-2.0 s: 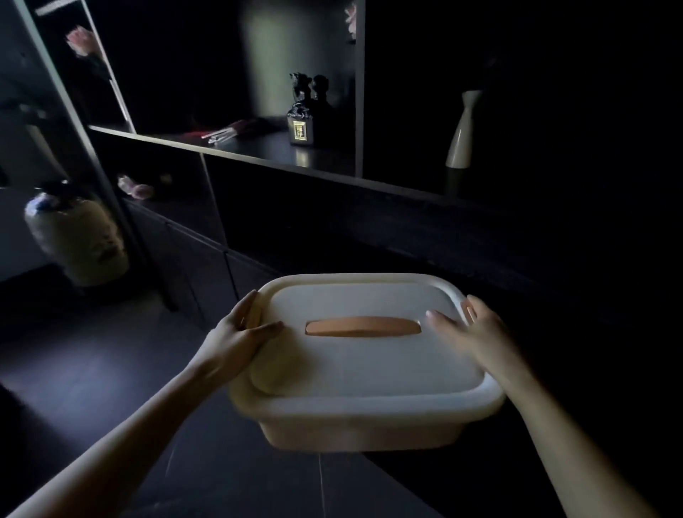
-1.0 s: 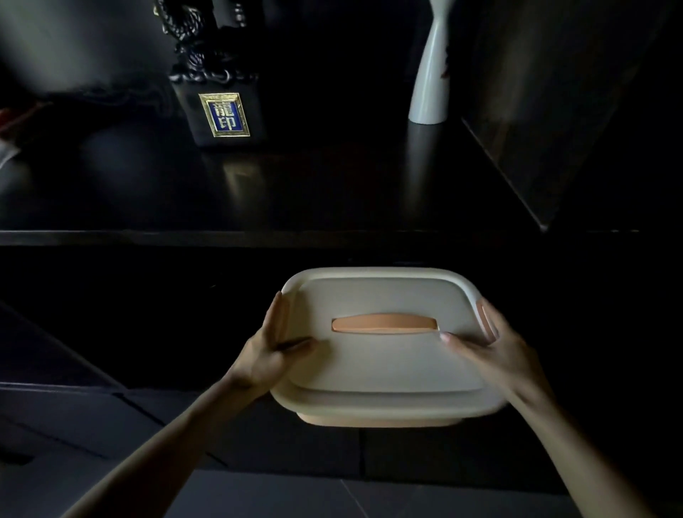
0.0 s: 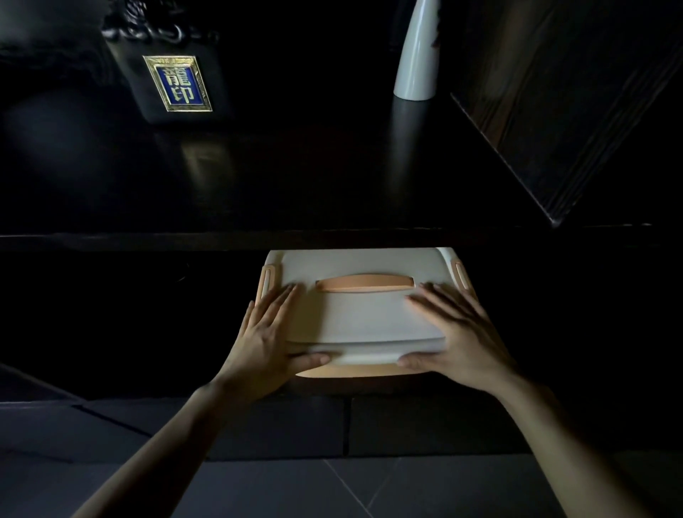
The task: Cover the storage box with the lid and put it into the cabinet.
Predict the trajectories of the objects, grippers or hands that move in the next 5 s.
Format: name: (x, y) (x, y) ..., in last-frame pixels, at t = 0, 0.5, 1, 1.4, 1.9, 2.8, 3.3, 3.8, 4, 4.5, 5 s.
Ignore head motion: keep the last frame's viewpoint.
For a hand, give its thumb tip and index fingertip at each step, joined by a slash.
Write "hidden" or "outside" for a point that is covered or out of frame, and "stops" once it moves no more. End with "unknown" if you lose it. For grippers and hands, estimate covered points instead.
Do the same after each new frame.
black cabinet door: (450, 425) (450, 425) (450, 425) (450, 425) (450, 425) (480, 451) (540, 445) (598, 440) stops
left hand: (330, 356)/(299, 281) (326, 345)/(293, 278) (275, 467)/(262, 403) (244, 517)/(234, 451) (308, 444)/(295, 392) (328, 442)/(299, 386) unknown
right hand: (398, 361)/(405, 291) (397, 351)/(403, 284) (373, 440)/(379, 400) (345, 470)/(357, 416) (359, 429)/(370, 397) (346, 482)/(372, 461) unknown

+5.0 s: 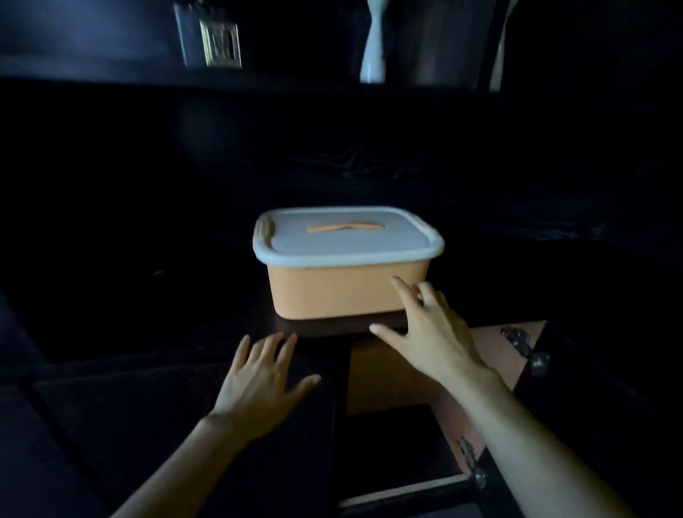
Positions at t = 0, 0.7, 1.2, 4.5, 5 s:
orange storage box with white lid: (348, 262) (348, 262) (346, 262) (404, 472) (399, 459)
left hand: (316, 375)/(293, 323) (320, 238)/(293, 213) (317, 236)/(276, 212) unknown
right hand: (371, 323)/(395, 273) (390, 233)/(406, 195) (372, 232)/(395, 210) (425, 476)/(425, 447) (421, 484)/(413, 447)

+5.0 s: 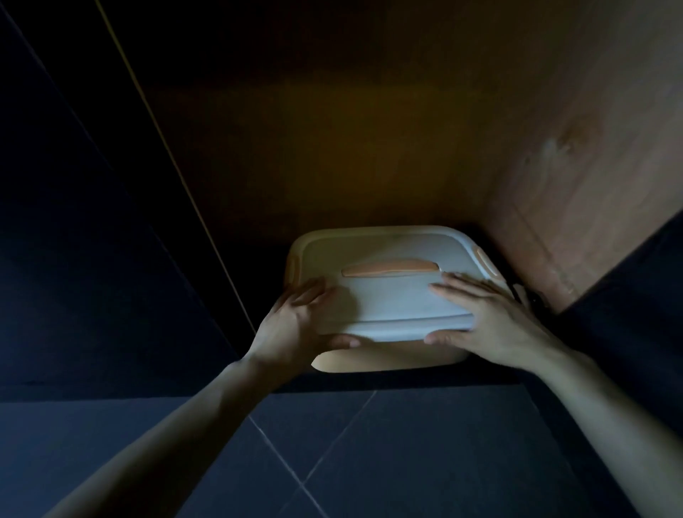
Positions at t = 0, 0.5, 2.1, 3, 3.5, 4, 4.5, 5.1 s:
orange storage box with white lid: (391, 298) (386, 265) (421, 181) (421, 181) (421, 181) (421, 181) hidden hidden
left hand: (360, 344)/(339, 280) (350, 304)/(334, 255) unknown
right hand: (424, 340)/(422, 278) (410, 304)/(415, 253) unknown

